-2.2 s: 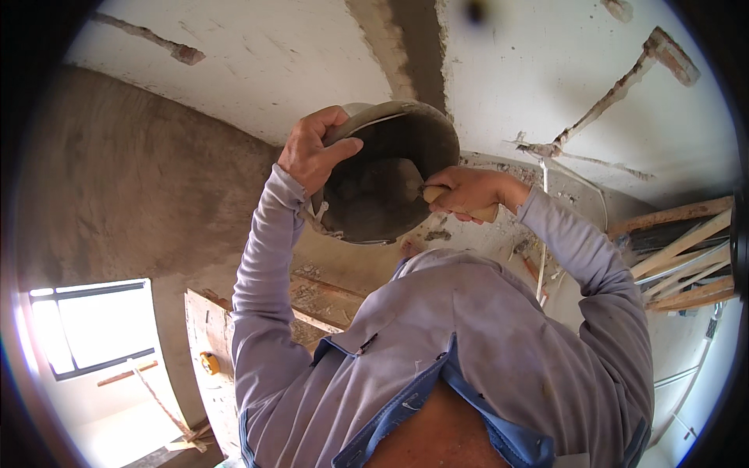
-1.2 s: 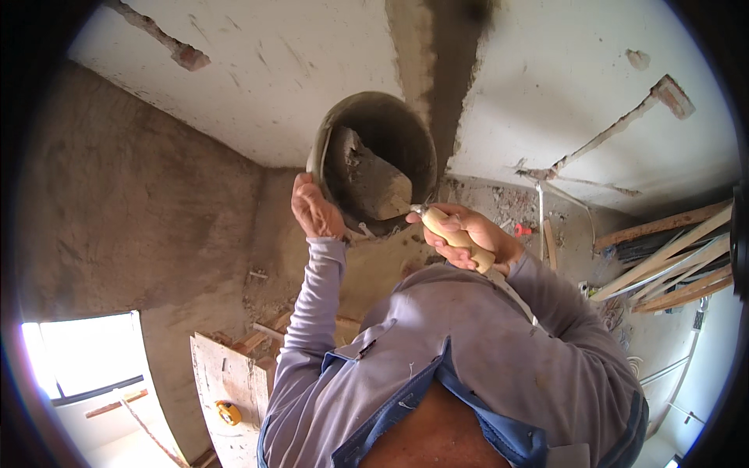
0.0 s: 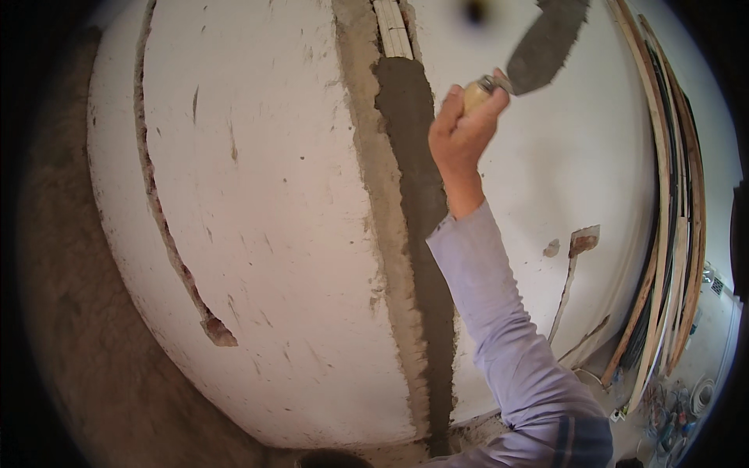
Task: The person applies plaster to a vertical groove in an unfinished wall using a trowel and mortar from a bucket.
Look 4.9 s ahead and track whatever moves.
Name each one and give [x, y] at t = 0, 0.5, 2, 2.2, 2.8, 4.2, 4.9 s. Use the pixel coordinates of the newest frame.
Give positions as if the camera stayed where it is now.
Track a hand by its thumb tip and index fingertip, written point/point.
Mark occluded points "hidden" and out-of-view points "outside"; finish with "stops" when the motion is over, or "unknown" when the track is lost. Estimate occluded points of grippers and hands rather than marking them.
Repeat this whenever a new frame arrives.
wooden-handled trowel: [510, 85] [449, 202] [429, 50] [428, 47] [415, 55] [473, 131] [457, 152]
right hand: [456, 88]/[486, 78] [431, 221]/[435, 218] [440, 56]/[449, 60] [436, 55]/[446, 57] [416, 49]/[424, 62] [474, 131]/[482, 147] [465, 153]/[475, 177]

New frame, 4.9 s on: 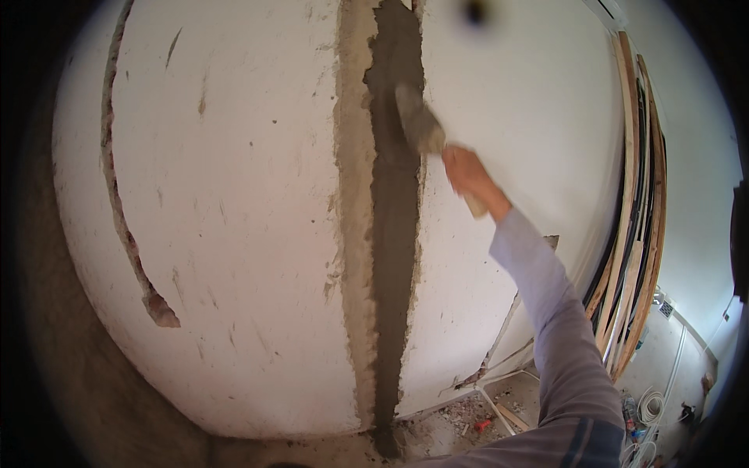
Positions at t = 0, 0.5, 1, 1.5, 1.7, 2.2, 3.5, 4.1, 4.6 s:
dark mortar bucket: [287, 466] outside outside [315, 451] [327, 444] [377, 453] [388, 412] [305, 455] hidden
wooden-handled trowel: [435, 144] [408, 114] [423, 156] [414, 365] [402, 425] [377, 425] [436, 424] [547, 141] [432, 22]
left hand: outside outside [269, 466]/outside [278, 447]/[272, 450] [287, 427]/[278, 445] [350, 418]/[331, 430] [339, 429]/[342, 445] [273, 456]/[270, 465] outside
right hand: [444, 146]/[448, 172] [408, 131]/[411, 136] [428, 159]/[427, 176] [427, 379]/[426, 382] [430, 429]/[419, 421] [403, 428]/[398, 424] [457, 417]/[443, 437] [509, 143]/[513, 134] [414, 51]/[428, 45]

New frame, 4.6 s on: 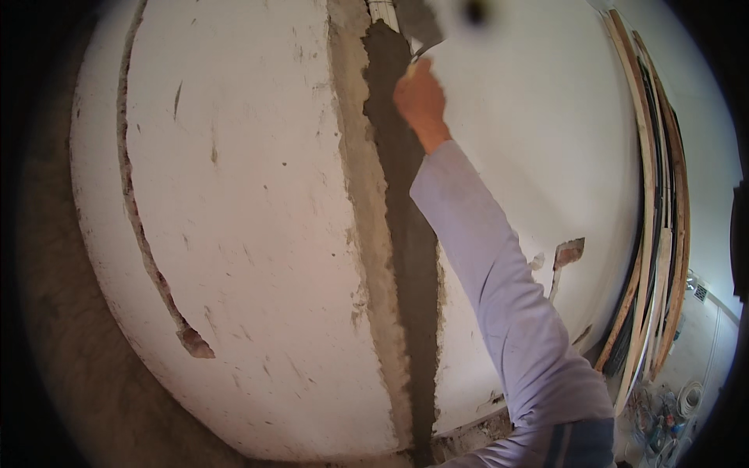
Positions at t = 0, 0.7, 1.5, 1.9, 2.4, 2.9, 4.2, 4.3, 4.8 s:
dark mortar bucket: hidden hidden [302, 461] outside outside outside outside outside outside
wooden-handled trowel: [419, 47] [417, 65] [446, 74] [442, 85] [431, 135] [463, 155] [400, 448] [420, 457] outside
left hand: outside outside outside outside outside outside [367, 461]/outside outside outside
right hand: [407, 79]/[420, 70] [416, 66]/[418, 85] [449, 71]/[452, 89] [444, 90]/[445, 99] [442, 141]/[443, 152] [429, 126]/[437, 136] [428, 448]/[413, 446] [441, 453]/[425, 456] outside/[426, 467]

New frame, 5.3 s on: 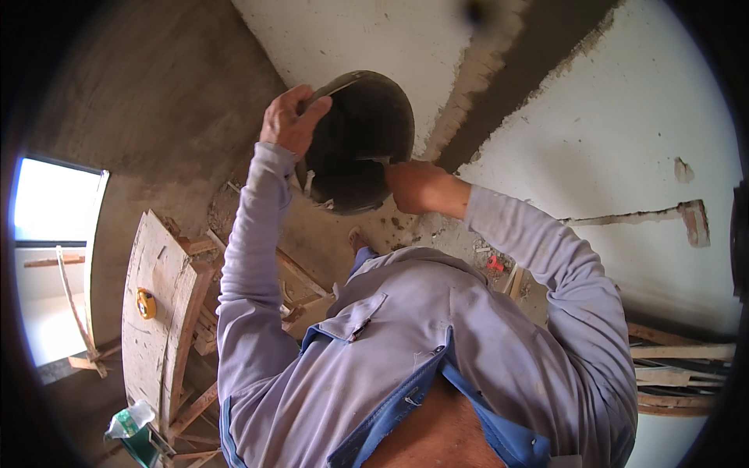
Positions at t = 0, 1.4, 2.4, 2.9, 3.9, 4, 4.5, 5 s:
dark mortar bucket: [356, 143] [379, 120] [440, 184] [475, 138] [329, 83] [309, 95] hidden hidden
wooden-handled trowel: [382, 164] [446, 139] [439, 206] [421, 187] hidden hidden hidden hidden
left hand: [328, 102]/[310, 111] [352, 72]/[320, 87] [459, 145]/[427, 131] [462, 133]/[407, 131] [302, 62]/[291, 73] [278, 81]/[275, 86] [262, 82]/[267, 91] [321, 24]/[324, 34]
right hand: [410, 192]/[406, 189] [441, 171]/[449, 171] [441, 219]/[447, 227] [438, 210]/[410, 206] unknown

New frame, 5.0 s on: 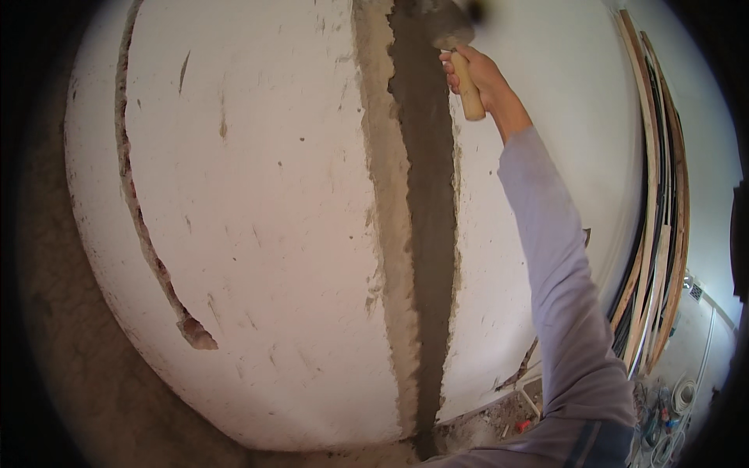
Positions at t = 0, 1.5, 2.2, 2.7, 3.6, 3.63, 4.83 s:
wooden-handled trowel: [453, 44] [421, 43] [429, 35] [470, 79] [429, 400] [431, 407] [467, 467]
left hand: [285, 406]/[286, 410] [312, 363]/[313, 372] [315, 372]/[318, 381] [316, 390]/[319, 401] outside outside outside
right hand: [457, 46]/[445, 59] [423, 39]/[427, 57] [432, 31]/[439, 49] [478, 91]/[479, 100] [458, 413]/[450, 400] [458, 416]/[448, 404] [484, 447]/[470, 452]

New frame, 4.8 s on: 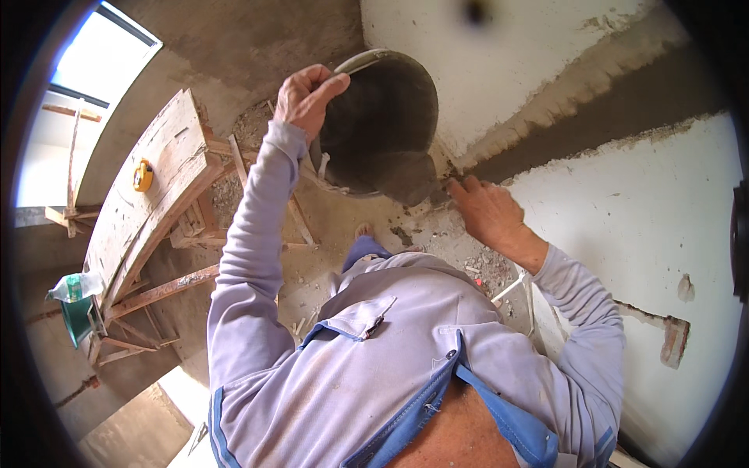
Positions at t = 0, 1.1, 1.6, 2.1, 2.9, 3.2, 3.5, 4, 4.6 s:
dark mortar bucket: [373, 123] [347, 182] [345, 183] [340, 211] [319, 313] [307, 311] [308, 307] [322, 278] [322, 278]
wooden-handled trowel: [435, 187] hidden [671, 58] [684, 88] [472, 236] [488, 254] [453, 245] [428, 243] [412, 217]
left hand: [345, 78]/[329, 93] [314, 171]/[308, 180] [316, 172]/[312, 179] [321, 207]/[317, 207] [309, 324]/[312, 328] [302, 325]/[311, 330] [299, 319]/[310, 322] [333, 312]/[336, 314] [366, 328]/[368, 327]

